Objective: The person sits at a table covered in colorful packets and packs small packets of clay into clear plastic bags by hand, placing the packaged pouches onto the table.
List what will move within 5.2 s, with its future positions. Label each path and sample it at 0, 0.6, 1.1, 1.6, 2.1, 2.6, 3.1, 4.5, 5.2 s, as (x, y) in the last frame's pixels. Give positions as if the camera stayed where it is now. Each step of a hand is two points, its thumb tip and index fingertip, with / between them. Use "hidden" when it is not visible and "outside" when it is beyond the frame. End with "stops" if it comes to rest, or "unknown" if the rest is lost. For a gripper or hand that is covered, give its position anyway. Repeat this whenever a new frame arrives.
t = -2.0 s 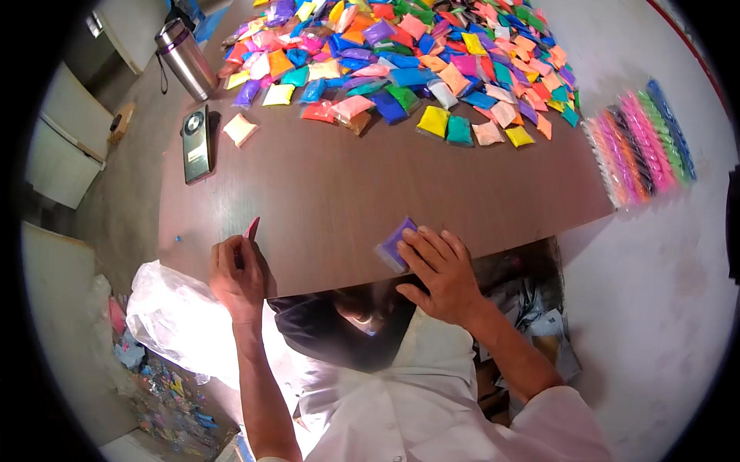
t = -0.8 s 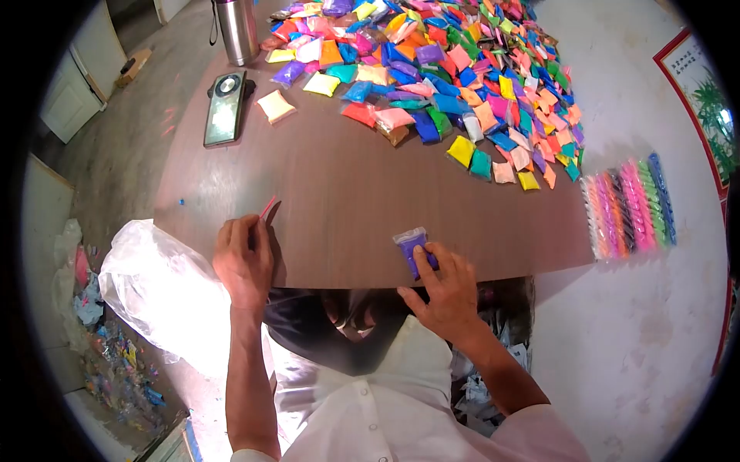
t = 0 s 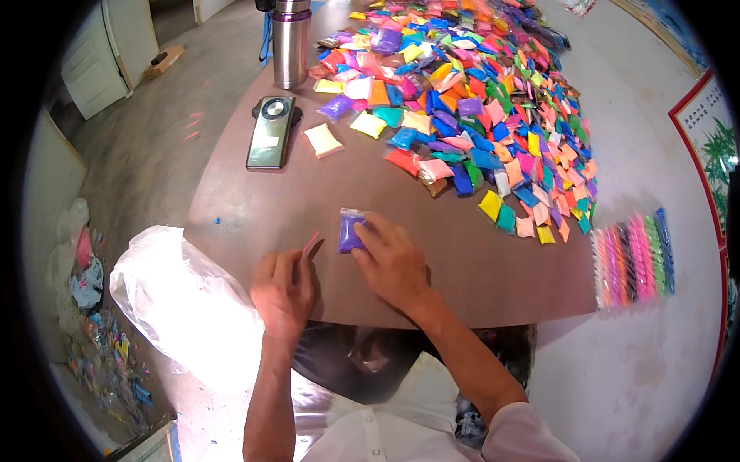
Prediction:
pink plastic clay knife: (308, 249) (308, 248) (308, 252) (309, 258) (308, 261) (302, 251) (294, 259) stops
purple clay pouch: (335, 107) (335, 107) (335, 107) (335, 107) (327, 96) (414, 254) (428, 286) (425, 291) (422, 302)
left hand: (301, 258)/(298, 257) (299, 258)/(297, 255) (298, 258)/(296, 257) (298, 258)/(295, 256) (297, 255)/(295, 252) (306, 260)/(300, 250) (434, 299)/(431, 292) (430, 303)/(428, 297) (425, 298)/(424, 295)
right hand: (361, 253)/(361, 228) (357, 248)/(361, 220) (355, 239)/(357, 214) (354, 125)/(345, 108) (335, 95)/(328, 86) (426, 251)/(417, 242) (447, 297)/(440, 282) (444, 299)/(438, 286) (440, 307)/(437, 294)

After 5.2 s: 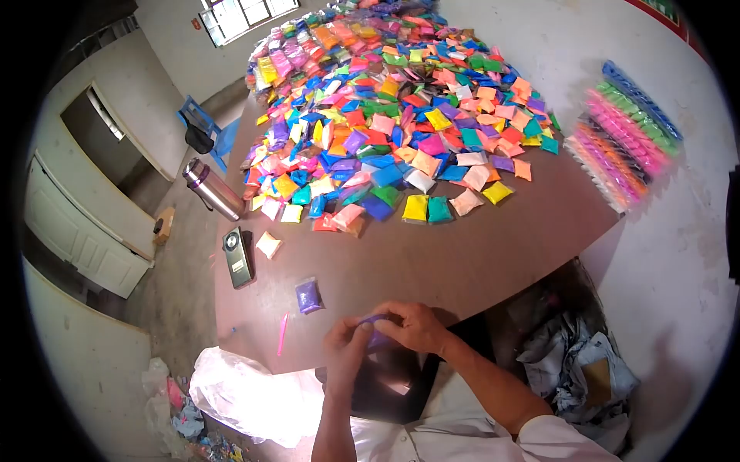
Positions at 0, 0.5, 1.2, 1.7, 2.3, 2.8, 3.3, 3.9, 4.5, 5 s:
purple clay pouch: (375, 327) (375, 329) (374, 309) (378, 310) (378, 319) (375, 326) (363, 304) (361, 298) (362, 305) (364, 308)
left hand: (366, 324)/(366, 321) (361, 322)/(364, 320) (370, 323)/(364, 318) (370, 325)/(367, 316) (366, 323)/(368, 316) (364, 320)/(364, 321) (358, 313)/(359, 308) (365, 310)/(359, 304) (355, 307)/(355, 303) (349, 302)/(353, 303)
right hand: (380, 326)/(375, 316) (374, 327)/(374, 314) (372, 319)/(376, 303) (386, 312)/(380, 307) (381, 320)/(376, 311) (377, 322)/(371, 315) (365, 296)/(360, 293) (357, 286)/(352, 289) (360, 295)/(357, 297) (361, 295)/(360, 299)

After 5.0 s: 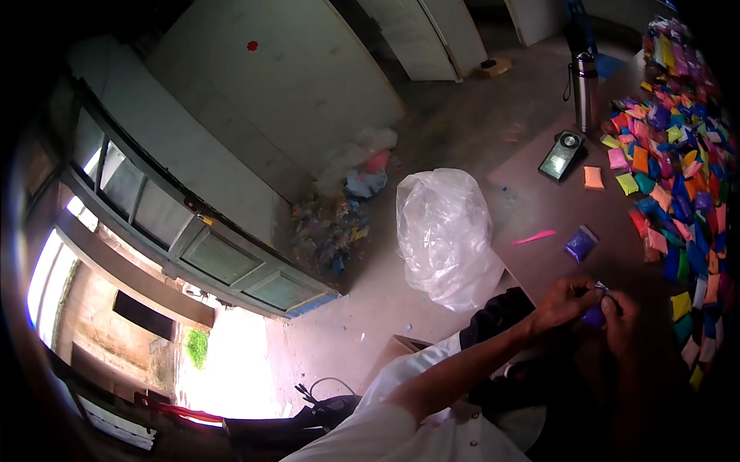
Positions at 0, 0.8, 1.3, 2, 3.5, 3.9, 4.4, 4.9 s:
purple clay pouch: (595, 307) (607, 295) (610, 289) (605, 292) (600, 304) stops
right hand: (608, 300)/(602, 300) (615, 292)/(615, 285) (619, 291)/(618, 284) (612, 298)/(612, 287) (606, 307)/(605, 298) (600, 307)/(602, 300) (604, 307)/(607, 303) (609, 304)/(609, 305)

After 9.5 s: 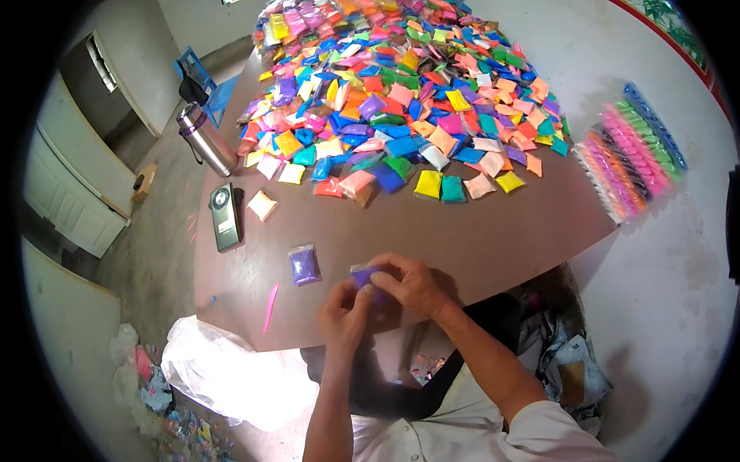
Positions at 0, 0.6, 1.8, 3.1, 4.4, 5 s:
purple clay pouch: (368, 282) (369, 292) (361, 294) (352, 267) (328, 256) (328, 256)
left hand: (366, 287)/(363, 283) (359, 282)/(362, 284) (326, 307)/(323, 298) (349, 334)/(342, 325) (351, 332)/(345, 322) (353, 333)/(347, 321)
right hand: (375, 278)/(369, 267) (374, 280)/(369, 274) (369, 326)/(360, 294) (355, 288)/(344, 262) (362, 234)/(358, 219) (391, 149)/(390, 141)

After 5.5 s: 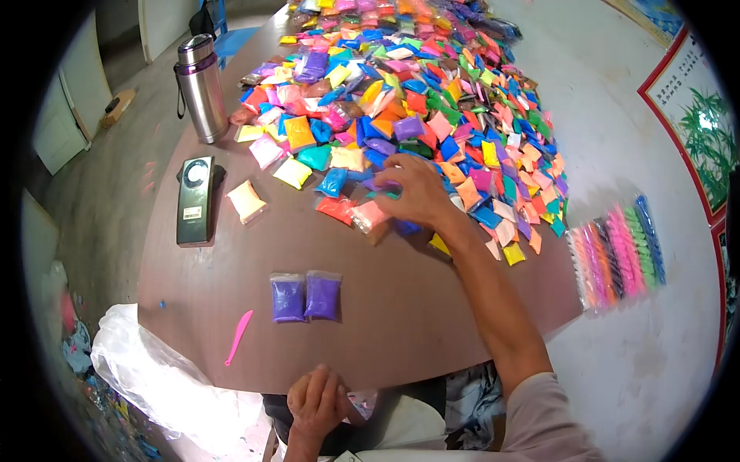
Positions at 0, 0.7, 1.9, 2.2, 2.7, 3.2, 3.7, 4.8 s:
light purple clay pouch: (368, 177) (371, 316) (365, 321) (377, 307) (428, 170) (420, 168) stops
purple clay pouch: hidden hidden hidden hidden hidden (463, 198) (434, 297) (368, 405)
left hand: (338, 386)/(332, 375) (341, 391)/(333, 383) (343, 387)/(339, 380) (343, 387)/(340, 380) (342, 386)/(336, 377) (340, 387)/(335, 377) (350, 390)/(339, 377) (354, 405)/(353, 399)
right hand: (382, 194)/(385, 183) (381, 306)/(382, 300) (375, 334)/(372, 312) (380, 332)/(382, 305) (442, 195)/(453, 176) (465, 205)/(469, 196) (456, 307)/(447, 307) (379, 411)/(372, 397)

